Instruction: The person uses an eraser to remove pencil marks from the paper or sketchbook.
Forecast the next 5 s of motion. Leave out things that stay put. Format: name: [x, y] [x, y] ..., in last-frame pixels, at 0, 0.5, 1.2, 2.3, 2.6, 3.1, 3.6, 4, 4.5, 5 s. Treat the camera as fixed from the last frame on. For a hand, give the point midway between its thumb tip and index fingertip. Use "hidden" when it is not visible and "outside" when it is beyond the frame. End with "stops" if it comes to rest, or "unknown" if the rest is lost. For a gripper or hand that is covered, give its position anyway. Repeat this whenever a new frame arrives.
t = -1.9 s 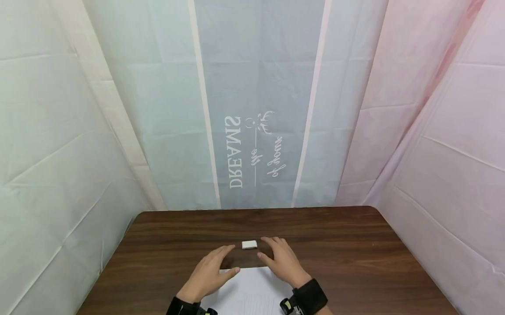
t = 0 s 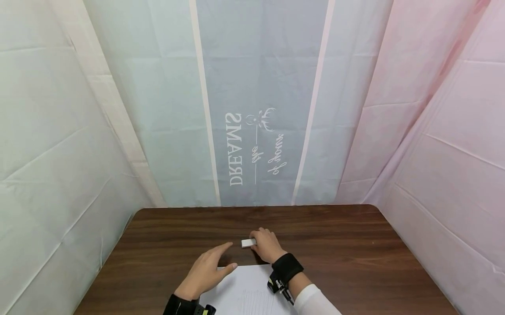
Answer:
white rectangular eraser: [249, 242] [248, 243] [246, 244] [245, 251] stops
left hand: [237, 257] [237, 257] [235, 253] [241, 253] [244, 254] [245, 254] [247, 256] [246, 256] stops
right hand: [253, 247] [253, 247] [251, 247] [250, 254] [249, 256] [249, 256] [252, 256] [252, 257] [250, 257] [248, 259]

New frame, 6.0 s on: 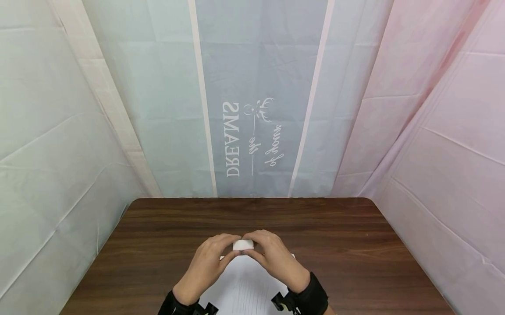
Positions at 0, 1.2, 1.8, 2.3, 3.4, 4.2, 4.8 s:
white rectangular eraser: [243, 245] [249, 239] stops
white paper with pencil marks: [248, 297] [248, 297] [248, 297] [248, 297] [251, 297] [251, 288] [253, 280]
left hand: [243, 249] [232, 250] [230, 263] [226, 272] [222, 284] [224, 277] [227, 270]
right hand: [243, 251] [252, 245] stops

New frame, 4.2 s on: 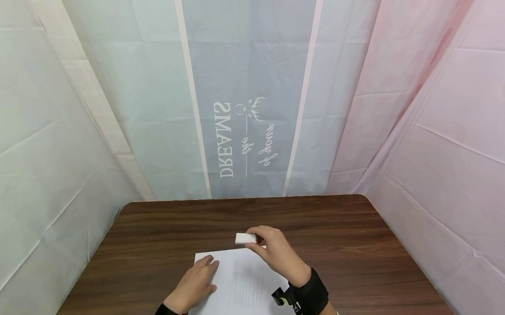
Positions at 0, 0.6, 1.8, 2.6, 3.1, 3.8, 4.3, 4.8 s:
white rectangular eraser: [245, 238] [246, 237] [248, 235] [246, 236] [242, 236] [241, 243] [239, 249] [239, 252]
white paper with pencil marks: [246, 290] [248, 281] [249, 269] stops
left hand: [219, 279] [223, 272] [225, 264] stops
right hand: [249, 245] [249, 245] [250, 240] [246, 239] [242, 238] [241, 245] [239, 251] [239, 255]

